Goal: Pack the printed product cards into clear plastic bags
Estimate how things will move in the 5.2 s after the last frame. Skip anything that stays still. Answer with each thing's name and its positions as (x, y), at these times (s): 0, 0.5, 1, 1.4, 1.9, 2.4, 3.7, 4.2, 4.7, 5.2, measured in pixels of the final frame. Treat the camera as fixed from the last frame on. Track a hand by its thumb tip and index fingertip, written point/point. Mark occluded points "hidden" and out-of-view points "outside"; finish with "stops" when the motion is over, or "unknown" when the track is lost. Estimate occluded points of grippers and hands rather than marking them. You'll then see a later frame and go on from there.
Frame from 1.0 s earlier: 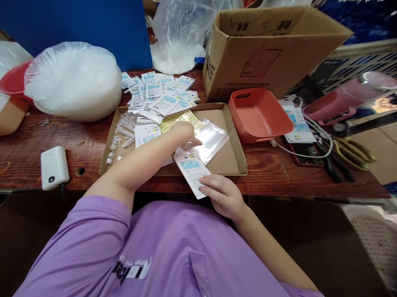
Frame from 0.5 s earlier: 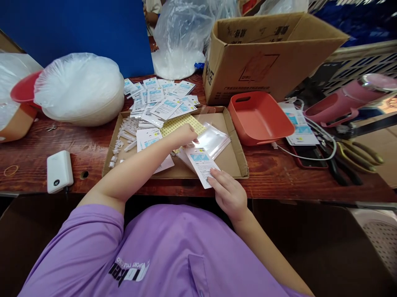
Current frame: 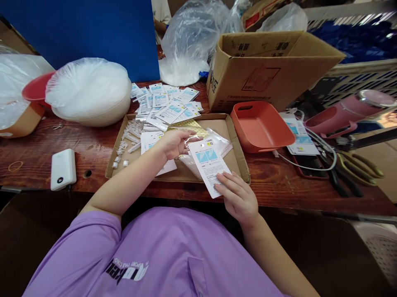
white and blue printed card: (210, 167) (197, 163) (174, 152) (157, 154) (150, 127) (139, 106) hidden hidden hidden hidden
clear plastic bag: (197, 142) (185, 138) (168, 143) (154, 148) (150, 125) (139, 106) hidden hidden hidden hidden
white and blue printed card: (153, 144) (153, 144) (153, 144) (153, 144) (153, 144) (157, 154) (204, 171) (211, 165) (203, 154) (185, 156)
clear plastic bag: hidden hidden hidden hidden hidden hidden hidden (205, 141) (199, 124) (184, 125)
left hand: (194, 135)/(198, 134) (176, 137)/(188, 139) (171, 154)/(178, 159) (157, 180)/(169, 159) (153, 162)/(163, 144) (146, 124)/(145, 108) (206, 152)/(197, 141) (200, 139)/(202, 140) (195, 140)/(203, 136) (178, 150)/(186, 137)
right hand: (224, 190)/(213, 187) (211, 185)/(199, 183) (191, 175)/(175, 168) (170, 177)/(160, 167) (157, 151)/(158, 123) (169, 174)/(159, 154) (226, 191)/(211, 178) (224, 187)/(213, 174) (212, 179)/(202, 167) (195, 182)/(186, 169)

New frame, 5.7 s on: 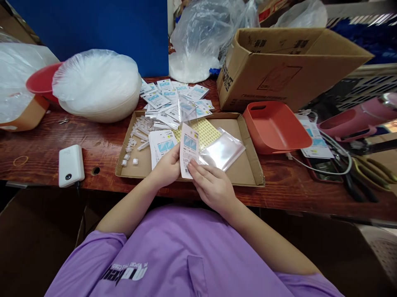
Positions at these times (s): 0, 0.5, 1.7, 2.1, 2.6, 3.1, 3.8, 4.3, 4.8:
white and blue printed card: (190, 150) (169, 141) hidden hidden hidden hidden hidden hidden hidden
clear plastic bag: (189, 128) (173, 139) hidden hidden hidden hidden hidden hidden hidden
white and blue printed card: (164, 146) (164, 146) (169, 153) (168, 154) (157, 188) (153, 151) (155, 160) (152, 146) (151, 130)
clear plastic bag: hidden hidden (123, 139) (115, 132) (130, 129) (139, 132) (150, 146) (150, 143) (148, 129)
left hand: (194, 161)/(198, 145) (175, 167)/(180, 150) (127, 144)/(127, 138) (130, 147)/(129, 134) (130, 142)/(142, 134) (139, 144)/(150, 136) (145, 156)/(156, 150) (149, 184)/(157, 154) (156, 164)/(160, 141)
right hand: (196, 177)/(186, 163) (178, 163)/(174, 143) (182, 170)/(166, 156) (182, 167)/(171, 161) (184, 192)/(169, 193) (173, 170)/(157, 161) (160, 188)/(148, 163) (156, 171)/(149, 155) (160, 152)/(151, 143)

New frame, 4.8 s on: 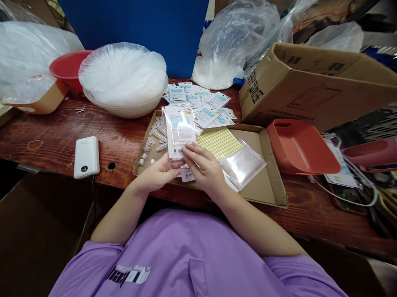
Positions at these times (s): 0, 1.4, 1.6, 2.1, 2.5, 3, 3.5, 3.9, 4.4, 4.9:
white and blue printed card: hidden (188, 154) (185, 152) (181, 160) (182, 155) (184, 155) (302, 185) (302, 203) (285, 198) (277, 198)
left hand: (186, 169)/(190, 145) (174, 157)/(174, 147) (171, 158)/(173, 151) (173, 151)/(170, 156) (177, 158)/(170, 166) (174, 154)/(169, 162) (238, 155)/(223, 149) (241, 167)/(225, 156) (237, 152)/(230, 155) (238, 165)/(231, 160)
right hand: (188, 157)/(181, 146) (201, 169)/(196, 167) (198, 174)/(193, 171) (177, 184)/(180, 150) (185, 185)/(176, 149) (196, 177)/(179, 157) (300, 204)/(313, 193) (304, 219)/(313, 211) (288, 211)/(299, 204) (276, 208)/(282, 199)

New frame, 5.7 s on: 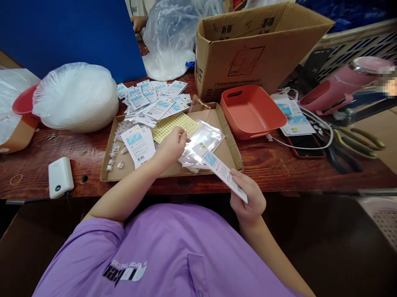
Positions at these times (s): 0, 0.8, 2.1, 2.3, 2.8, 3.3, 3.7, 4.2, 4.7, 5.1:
white and blue printed card: (222, 172) (182, 160) (122, 110) hidden hidden hidden hidden hidden hidden hidden
clear plastic bag: (197, 132) (175, 146) (122, 110) hidden hidden hidden hidden hidden hidden hidden
white and blue printed card: (138, 145) (138, 145) (140, 149) (140, 150) (133, 142) (225, 146) (223, 167) (189, 181) (184, 177) (171, 150)
clear plastic bag: hidden hidden hidden hidden hidden (194, 146) (201, 144) (184, 137) (161, 130) (157, 131)
left hand: (186, 134)/(186, 138) (167, 146)/(174, 144) (135, 119)/(133, 111) (126, 139)/(127, 143) (121, 137)/(123, 143) (184, 142)/(178, 145) (192, 144)/(185, 141) (174, 138)/(178, 139) (157, 137)/(165, 133) (160, 146)/(169, 141)
right hand: (229, 186)/(231, 177) (201, 176)/(187, 169) (142, 166)/(138, 146) (140, 167)/(140, 146) (137, 165)/(138, 141) (237, 163)/(240, 152) (235, 183)/(233, 174) (207, 203)/(198, 203) (201, 197)/(190, 196) (182, 176)/(167, 169)

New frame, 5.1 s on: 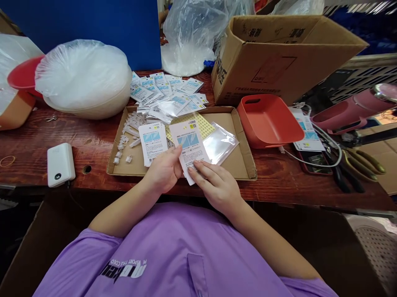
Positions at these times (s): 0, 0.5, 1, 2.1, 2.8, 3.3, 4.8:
white and blue printed card: (192, 150) (176, 153) (169, 133) hidden hidden hidden hidden
clear plastic bag: (181, 128) (173, 137) (168, 132) hidden hidden hidden hidden
left hand: (182, 145)/(193, 141) (172, 182)/(182, 153) (169, 175)/(178, 149) (144, 151)/(148, 143) (145, 154)/(148, 144) (145, 156)/(145, 146) (152, 153)/(145, 140)
right hand: (200, 179)/(188, 170) (178, 178)/(167, 163) (166, 162)/(189, 121) (162, 166)/(155, 156) (159, 169)/(153, 154) (155, 165)/(158, 140) (166, 149)/(174, 142)

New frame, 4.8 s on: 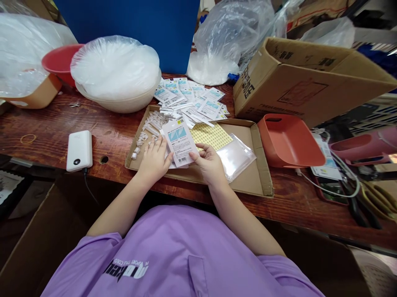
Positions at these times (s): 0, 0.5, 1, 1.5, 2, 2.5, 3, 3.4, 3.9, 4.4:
white and blue printed card: (181, 142) (199, 147) (293, 181) (286, 187) (240, 194) (222, 198) (230, 180) (231, 173) (221, 169) (217, 166)
clear plastic bag: hidden hidden hidden (236, 160) (241, 125) (214, 140) (203, 133) (193, 125) (190, 127) (191, 129)
left hand: (172, 153)/(165, 139) (191, 148)/(188, 136) (235, 160)/(217, 148) (226, 150)/(222, 149) (223, 145)/(229, 143) (211, 146)/(214, 141) (208, 147)/(213, 140) (202, 146)/(202, 132) (197, 141)/(204, 131) (200, 151)/(200, 133)
right hand: (190, 152)/(196, 146) (200, 165)/(217, 142) (287, 191)/(295, 184) (282, 201)/(291, 193) (249, 213)/(243, 207) (237, 219)/(229, 215) (241, 200)/(235, 194) (242, 192)/(235, 186) (224, 190)/(216, 183) (224, 188)/(215, 180)

